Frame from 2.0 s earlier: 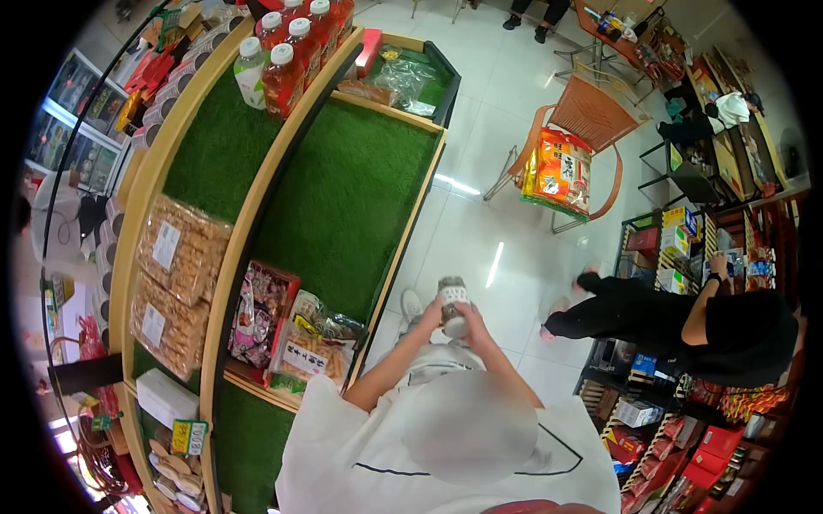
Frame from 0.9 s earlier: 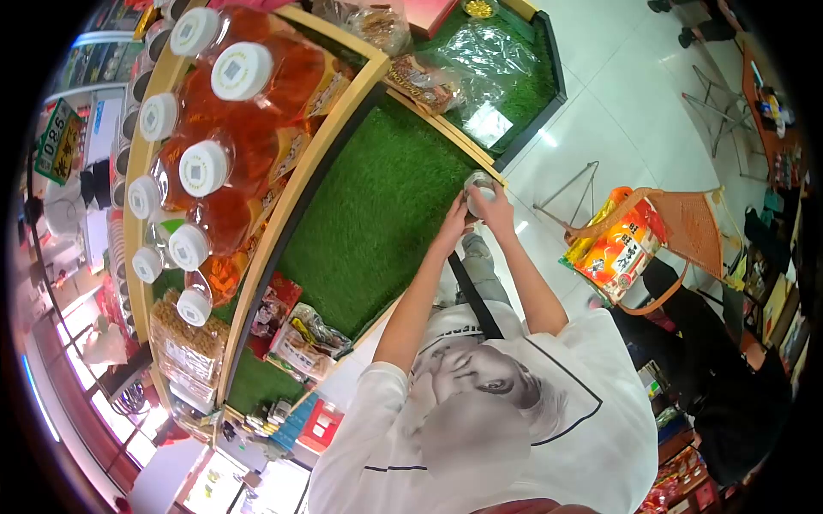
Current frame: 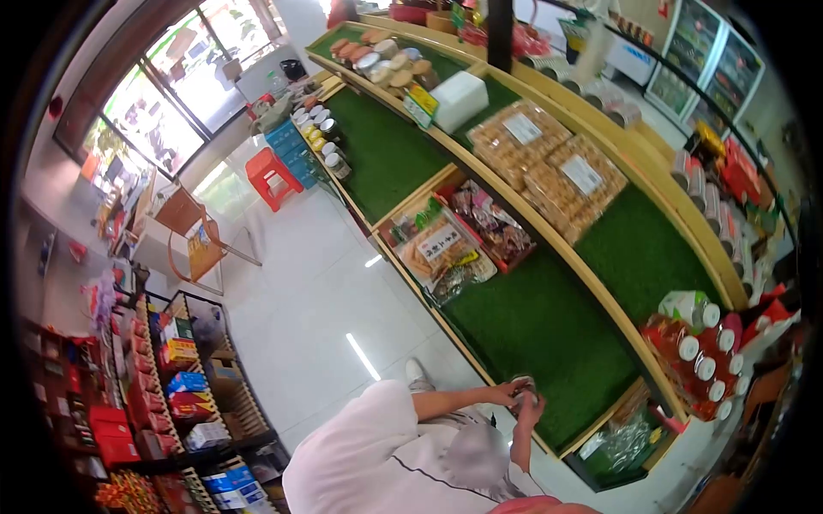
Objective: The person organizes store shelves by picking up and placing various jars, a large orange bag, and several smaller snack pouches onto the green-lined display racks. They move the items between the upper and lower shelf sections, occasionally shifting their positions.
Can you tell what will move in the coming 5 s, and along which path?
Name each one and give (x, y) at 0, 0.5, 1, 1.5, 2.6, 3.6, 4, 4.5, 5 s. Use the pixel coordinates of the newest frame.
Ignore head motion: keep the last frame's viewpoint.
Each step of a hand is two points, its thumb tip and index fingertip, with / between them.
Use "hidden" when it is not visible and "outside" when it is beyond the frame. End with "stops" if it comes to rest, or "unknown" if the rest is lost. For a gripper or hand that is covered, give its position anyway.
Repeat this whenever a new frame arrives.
clear jar with white lid: (523, 393) (405, 323) (355, 213) (394, 86) (431, 55) stops
clear jar with white lid: (338, 166) (338, 166) (338, 166) (338, 166) (338, 166) (338, 166) (338, 166) (336, 164) (328, 141)
left hand: (521, 405)/(532, 376) (399, 340)/(395, 303) (356, 221)/(344, 199) (380, 82)/(376, 57) (414, 50)/(416, 43) (297, 253)/(298, 258) (277, 242)/(280, 247) (314, 163)/(321, 170) (330, 130)/(336, 141)
right hand: (529, 390)/(540, 391) (390, 324)/(407, 303) (334, 212)/(356, 188) (370, 81)/(388, 55) (420, 60)/(426, 38) (309, 190)/(315, 185) (295, 182)/(305, 179) (324, 160)/(335, 148) (311, 126)/(321, 116)

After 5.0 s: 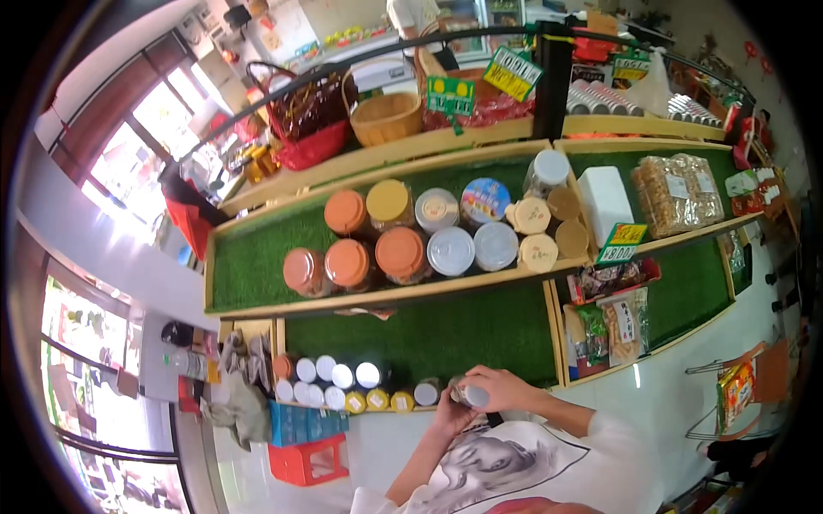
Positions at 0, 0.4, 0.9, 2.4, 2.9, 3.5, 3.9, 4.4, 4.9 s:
clear jar with white lid: (469, 393) (484, 321) (514, 150) (535, 139) stops
clear jar with white lid: (427, 392) (427, 392) (427, 392) (427, 392) (427, 392) (423, 394) (422, 365) (500, 129) (510, 161)
left hand: (450, 382)/(471, 382) (461, 331)/(476, 313) (491, 145)/(484, 131) (521, 135)/(521, 134) (355, 327)/(359, 315) (413, 402)/(425, 394) (406, 376)/(423, 359) (477, 122)/(473, 111) (505, 154)/(491, 151)
right hand: (475, 410)/(464, 386) (501, 367)/(504, 341) (528, 184)/(517, 146) (528, 137)/(527, 115) (419, 343)/(407, 325) (421, 403)/(412, 380) (445, 383)/(412, 366) (520, 154)/(498, 111) (526, 172)/(498, 146)

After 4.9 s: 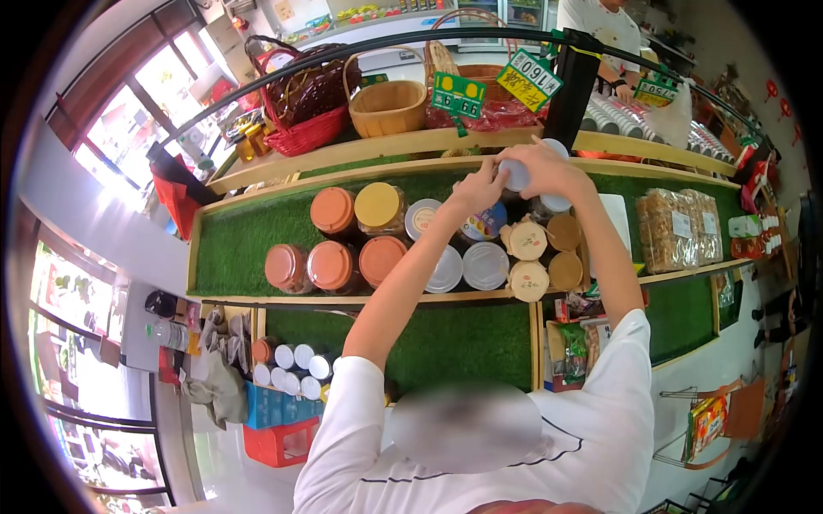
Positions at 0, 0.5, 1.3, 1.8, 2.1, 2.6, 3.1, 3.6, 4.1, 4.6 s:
jar with yellow lid: hidden hidden (373, 399) (393, 390) (371, 346) (475, 151) (469, 158) (474, 163) stops
left hand: (509, 171)/(494, 164) (485, 171)/(481, 163) (369, 423)/(378, 414) (382, 395)/(392, 382) (383, 377)/(334, 342) (481, 140)/(477, 141) (469, 153)/(462, 149) (277, 350)/(282, 343) (345, 405)/(349, 403) (346, 402)/(350, 392)
right hand: (528, 195)/(503, 162) (510, 188)/(501, 147) (371, 407)/(363, 384) (398, 406)/(378, 383) (407, 388)/(386, 350) (469, 181)/(471, 137) (463, 179)/(465, 136) (362, 330)/(348, 312) (339, 391)/(333, 371) (353, 406)/(339, 395)

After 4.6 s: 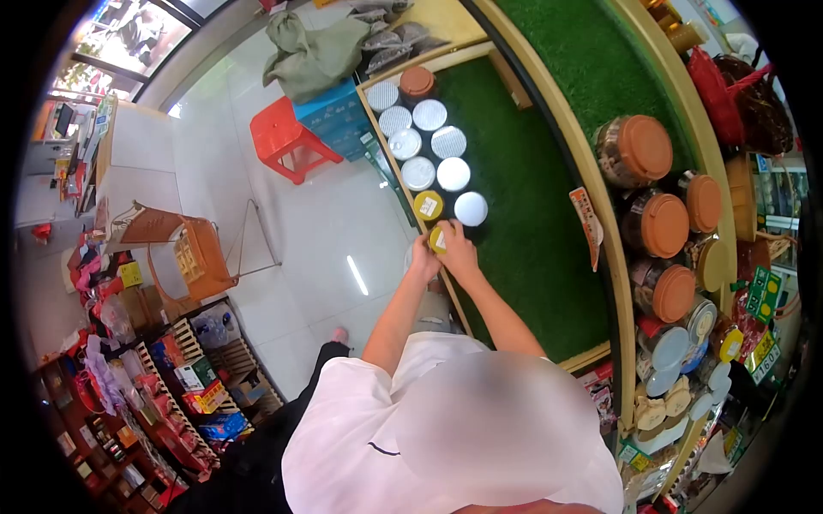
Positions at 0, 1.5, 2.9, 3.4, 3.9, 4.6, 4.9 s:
jar with yellow lid: (440, 239) (733, 340) (725, 319) stops
dark-filled jar with silver lid: (471, 209) (471, 209) (471, 209) (469, 210) (467, 208) (475, 261) (533, 238)
left hand: (429, 230)/(442, 227) (734, 351)/(741, 313) (439, 270)/(436, 266) (430, 230)/(427, 230) (454, 214)/(458, 225) (477, 268)/(484, 228) (507, 298)/(542, 207)
right hand: (437, 250)/(442, 225) (725, 366)/(754, 363) (561, 331)/(579, 295) (457, 225)/(494, 203) (452, 218)/(480, 192) (452, 276)/(496, 248) (498, 293)/(548, 265)

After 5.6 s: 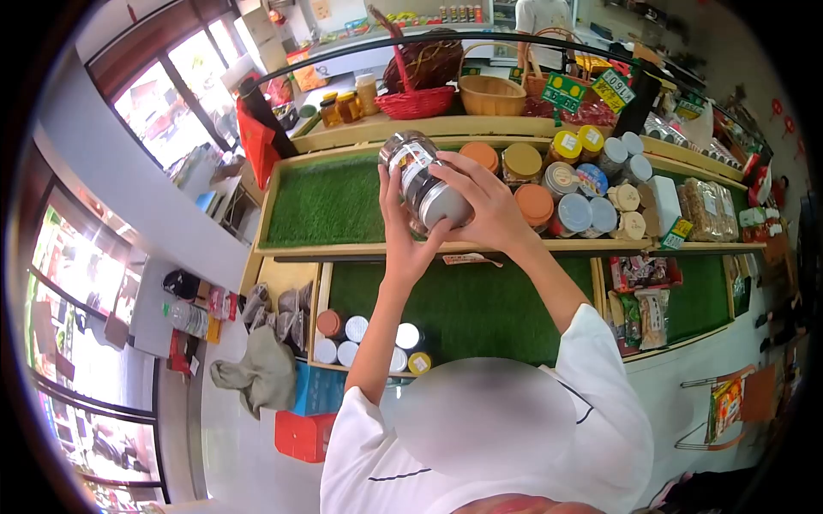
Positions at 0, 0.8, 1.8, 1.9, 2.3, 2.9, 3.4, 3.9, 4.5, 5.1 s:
jar with yellow lid: (419, 364) (419, 364) (419, 364) (419, 364) (419, 364) (419, 364) (419, 364) (420, 362) (509, 381) (531, 327)
dark-filled jar with silver lid: (423, 180) (540, 116) (488, 111) (462, 121) (425, 172) (428, 166) stops
left hand: (451, 221)/(395, 168) (548, 112)/(533, 114) (499, 101)/(487, 101) (473, 110)/(458, 112) (426, 161)/(415, 169) (398, 228)/(387, 217) (408, 386)/(405, 385) (425, 381)/(412, 367) (504, 395)/(510, 361) (534, 345)/(521, 304)
right hand: (442, 226)/(438, 169) (546, 130)/(547, 95) (504, 118)/(502, 81) (480, 127)/(474, 89) (438, 180)/(421, 148) (390, 186)/(382, 166) (394, 341)/(402, 336) (410, 357)/(430, 349) (509, 379)/(510, 366) (547, 354)/(550, 302)

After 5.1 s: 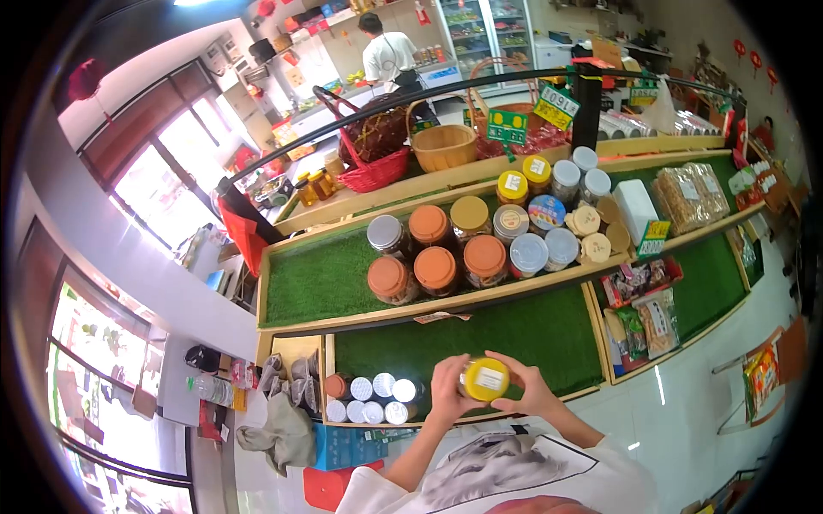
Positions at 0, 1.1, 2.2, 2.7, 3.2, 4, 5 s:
jar with yellow lid: (482, 379) (477, 138) (479, 175) stops
dark-filled jar with silver lid: (406, 389) (406, 389) (406, 389) (406, 389) (406, 391) (449, 407) (397, 314)
left hand: (491, 394)/(468, 360) (485, 163)/(466, 124) (485, 192)/(466, 169) (439, 391)/(431, 388) (415, 424)/(412, 426) (422, 395)/(449, 395) (370, 319)/(383, 304)
right hand: (491, 405)/(491, 355) (467, 157)/(480, 123) (473, 172)/(476, 149) (433, 313)/(426, 307) (407, 404)/(386, 382) (443, 427)/(430, 391) (409, 352)/(392, 300)

